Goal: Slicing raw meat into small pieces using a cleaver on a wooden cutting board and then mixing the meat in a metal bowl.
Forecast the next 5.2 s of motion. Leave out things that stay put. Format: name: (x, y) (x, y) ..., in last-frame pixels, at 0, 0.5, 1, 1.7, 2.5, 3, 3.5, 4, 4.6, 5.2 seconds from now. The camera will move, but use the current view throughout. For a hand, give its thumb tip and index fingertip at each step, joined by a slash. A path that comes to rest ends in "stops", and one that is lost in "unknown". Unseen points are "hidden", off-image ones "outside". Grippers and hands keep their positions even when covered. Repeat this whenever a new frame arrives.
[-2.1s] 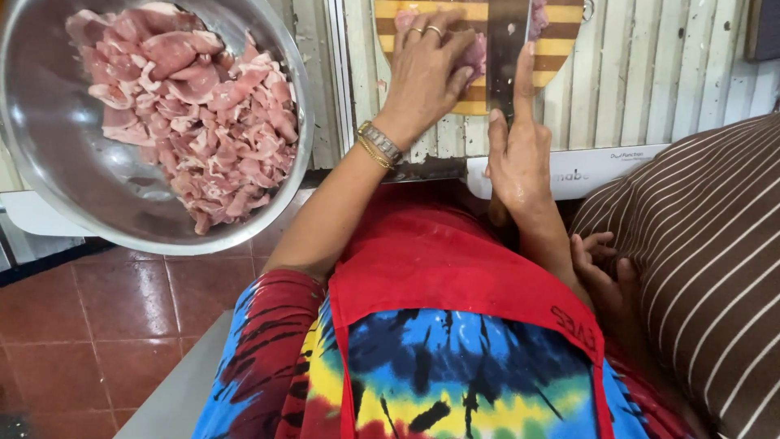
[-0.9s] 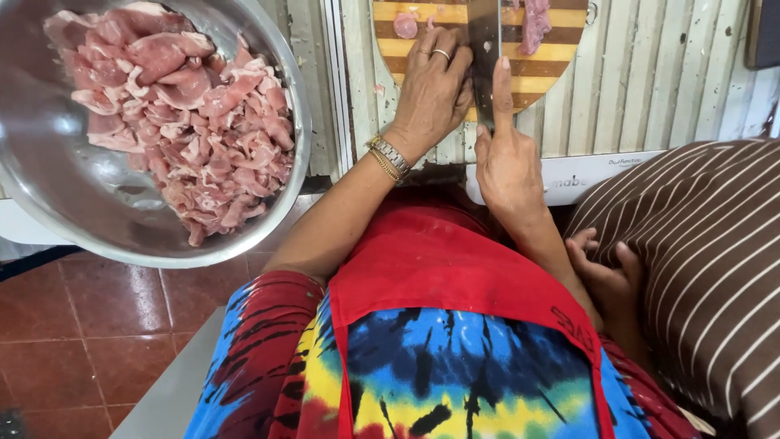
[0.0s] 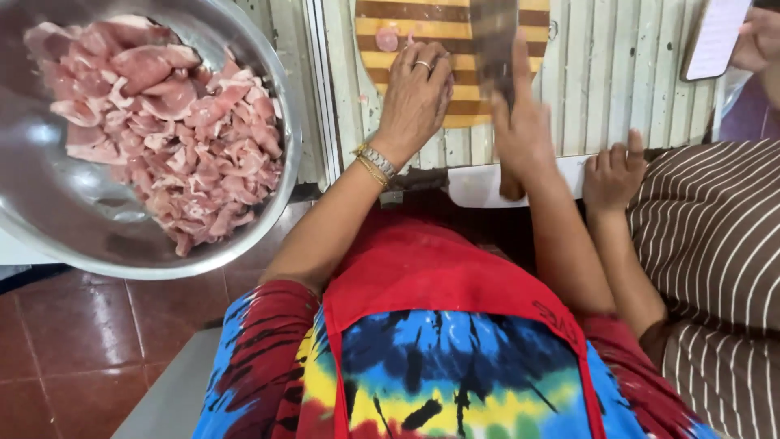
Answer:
cleaver with wooden handle: (496, 63) (462, 86) (471, 93) (462, 83) (514, 78) (582, 25) outside outside (602, 33) (609, 350)
dark pink chunk of raw meat: hidden hidden hidden hidden hidden (412, 100) (407, 104) (404, 102) (375, 83) (401, 78)
left hand: (445, 85)/(449, 73) (440, 73)/(438, 57) (435, 73)/(439, 65) (436, 71)/(431, 62) (445, 73)/(444, 70) (475, 97)/(466, 70) (464, 86)/(453, 68) (458, 74)/(440, 58) (426, 88)/(403, 80) (454, 131)/(447, 103)
right hand: (597, 136)/(607, 103) (463, 132)/(484, 76) (477, 141)/(497, 84) (456, 142)/(477, 74) (509, 124)/(544, 61) (581, 74)/(587, 8) (579, 30)/outside (570, 15)/outside (584, 112)/(595, 56) (610, 382)/(595, 332)

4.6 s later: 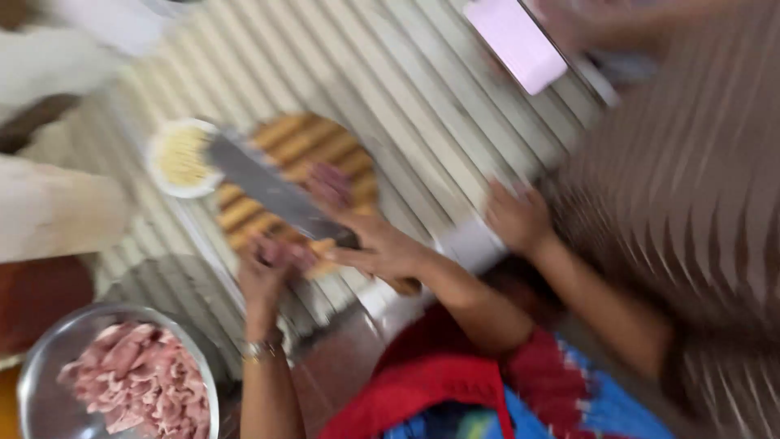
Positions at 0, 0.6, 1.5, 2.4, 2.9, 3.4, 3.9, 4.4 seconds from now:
cleaver with wooden handle: (292, 205) outside (507, 386) (494, 240) (458, 21) outside outside (467, 19)
dark pink chunk of raw meat: (283, 254) (277, 253) (276, 243) (282, 254) (288, 273) (277, 259) (268, 263) (267, 262)
left hand: (292, 254)/(272, 259) (300, 293)/(283, 276) (348, 401)/(344, 396) (274, 277)/(261, 270) (309, 253)/(295, 251) (313, 239)/(284, 242) (307, 247)/(281, 248) (309, 243)/(279, 251)
right hand: (327, 260)/(309, 215) outside (535, 414)/(501, 394) (527, 296)/(505, 256) (474, 50)/(453, 21) (515, 7)/outside (514, 12)/outside (497, 43)/(460, 27)

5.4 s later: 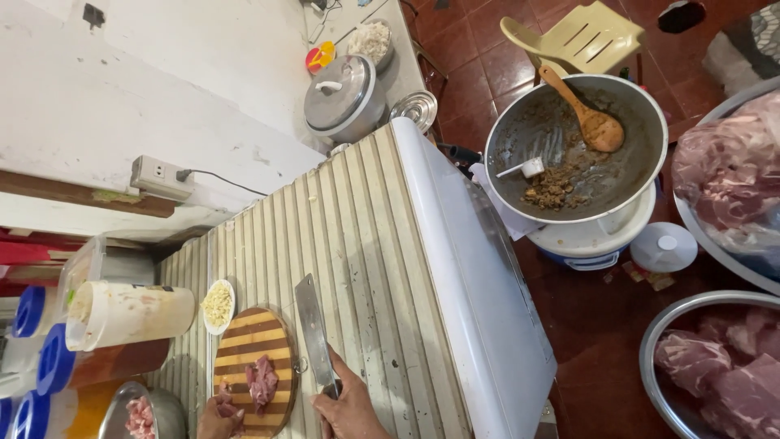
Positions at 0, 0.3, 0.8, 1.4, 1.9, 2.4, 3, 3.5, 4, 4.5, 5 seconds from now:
cleaver with wooden handle: (317, 351) (319, 350) (328, 330) outside (179, 409) (190, 420) (212, 390) (208, 396) (217, 381) (199, 399) (174, 429)
dark pink chunk of raw meat: (227, 405) (235, 400) (218, 390) (259, 385) (260, 399) (256, 402) (247, 402) (246, 404) (241, 409) (261, 402) (252, 404)
left hand: (244, 410)/(229, 401) (241, 405)/(230, 387) (196, 410)/(200, 400) (222, 417)/(211, 406) (217, 418)/(209, 409) (214, 415)/(206, 413) (204, 409)/(201, 409) (207, 403)/(206, 402) (204, 401)/(203, 403) (217, 412)/(210, 407) (206, 414)/(200, 412)
right hand: (313, 399)/(329, 346) (317, 393)/(330, 342) (329, 375)/(347, 339) outside outside/(176, 410) outside/(187, 423) (211, 427)/(211, 395) (202, 436)/(202, 403) (216, 424)/(214, 391) (204, 433)/(200, 397) outside/(173, 431)

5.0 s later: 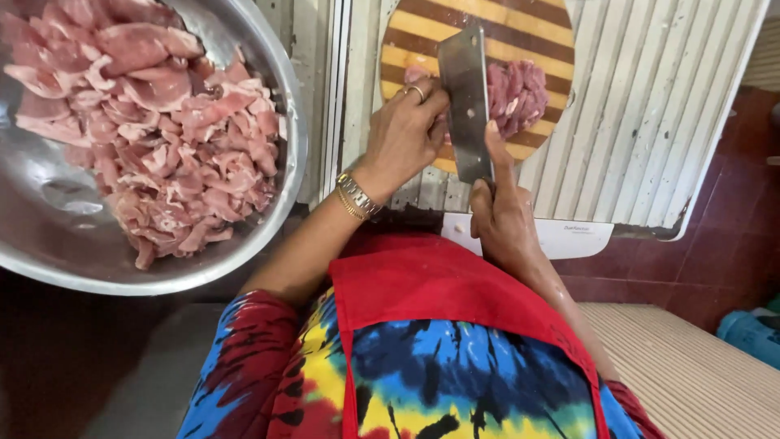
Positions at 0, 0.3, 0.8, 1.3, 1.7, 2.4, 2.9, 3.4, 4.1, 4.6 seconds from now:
cleaver with wooden handle: (469, 124) (453, 109) (504, 91) (610, 125) (538, 143) (280, 184) (348, 176) (356, 168) (356, 166) (367, 165)
small pile of cut meat strips: (516, 96) (516, 96) (516, 96) (513, 107) (519, 98) (206, 205) hidden hidden hidden hidden
large heap of sliced raw meat: (152, 128) (152, 128) (152, 128) (152, 128) (152, 128) (173, 124) (184, 124) (182, 115) (146, 142) (193, 116)
left hand: (437, 119)/(445, 112) (437, 125)/(436, 118) (434, 126)/(431, 119) (491, 104)/(507, 79) (543, 120)/(521, 76) (210, 257)/(190, 198) (138, 199)/(158, 157) (161, 225)/(170, 224) (28, 251)/(51, 242) (98, 189)/(104, 214)
right hand: (485, 190)/(491, 127) (461, 168)/(467, 107) (511, 149)/(528, 92) (615, 158)/(644, 106) (547, 175)/(557, 122) (330, 234)/(284, 179) (363, 226)/(375, 156) (370, 219)/(390, 146) (372, 210)/(384, 139) (384, 206)/(398, 142)

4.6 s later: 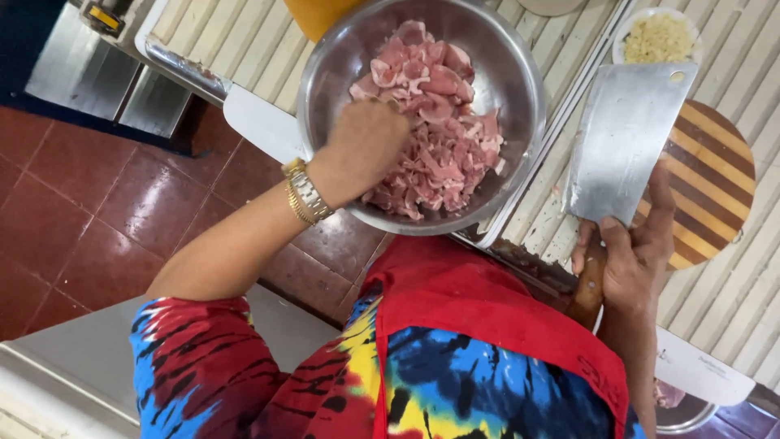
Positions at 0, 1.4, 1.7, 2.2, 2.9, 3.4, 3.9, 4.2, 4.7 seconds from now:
cleaver with wooden handle: (614, 178) (545, 168) stops
large heap of sliced raw meat: (429, 124) (414, 122) (408, 122) (403, 110) (398, 122) (399, 132) (393, 126) (399, 123) (437, 139)
left hand: (396, 132)/(389, 148) (404, 98)/(435, 102) (382, 189)/(399, 148) (382, 165)/(401, 144) (370, 141)/(371, 146) (348, 141)/(352, 153) (388, 146)/(398, 137) (379, 174)/(403, 172) (440, 104)/(447, 103)
right hand: (609, 214)/(665, 162) (450, 111)/(442, 122) (442, 189)/(424, 147) (442, 152)/(422, 122) (444, 153)/(445, 161) (446, 134)/(432, 142) (397, 165)/(407, 148) (440, 174)/(429, 164) (560, 170)/(545, 154)

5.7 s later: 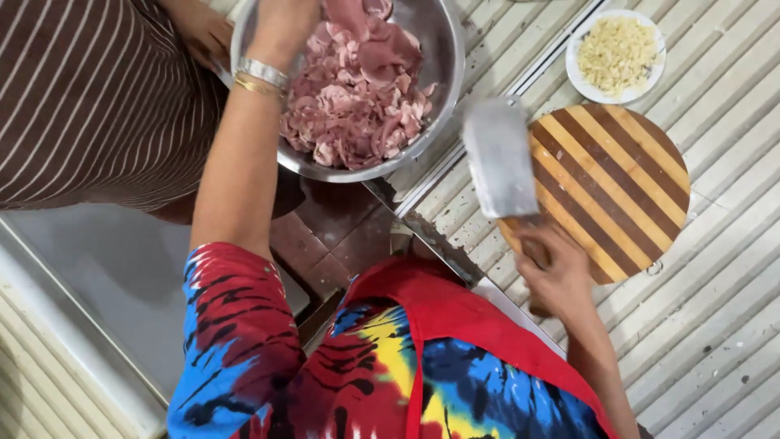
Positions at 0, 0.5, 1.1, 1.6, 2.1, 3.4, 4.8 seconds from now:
cleaver with wooden handle: (508, 189) (715, 236) (656, 225) (653, 230) (624, 231) (638, 254) (627, 197)
flat pink slice of raw meat: (482, 147) (551, 208) (551, 208) (551, 208) (551, 208) (577, 224) (559, 193)
long pink slice of raw meat: hidden hidden hidden (382, 18) outside (557, 208) (550, 191)
right hand: (517, 259)/(515, 230) (632, 291)/(669, 287) (600, 264)/(636, 267) (602, 269)/(641, 271) (577, 282)/(592, 275) (601, 297)/(619, 280) (562, 205)/(565, 201)

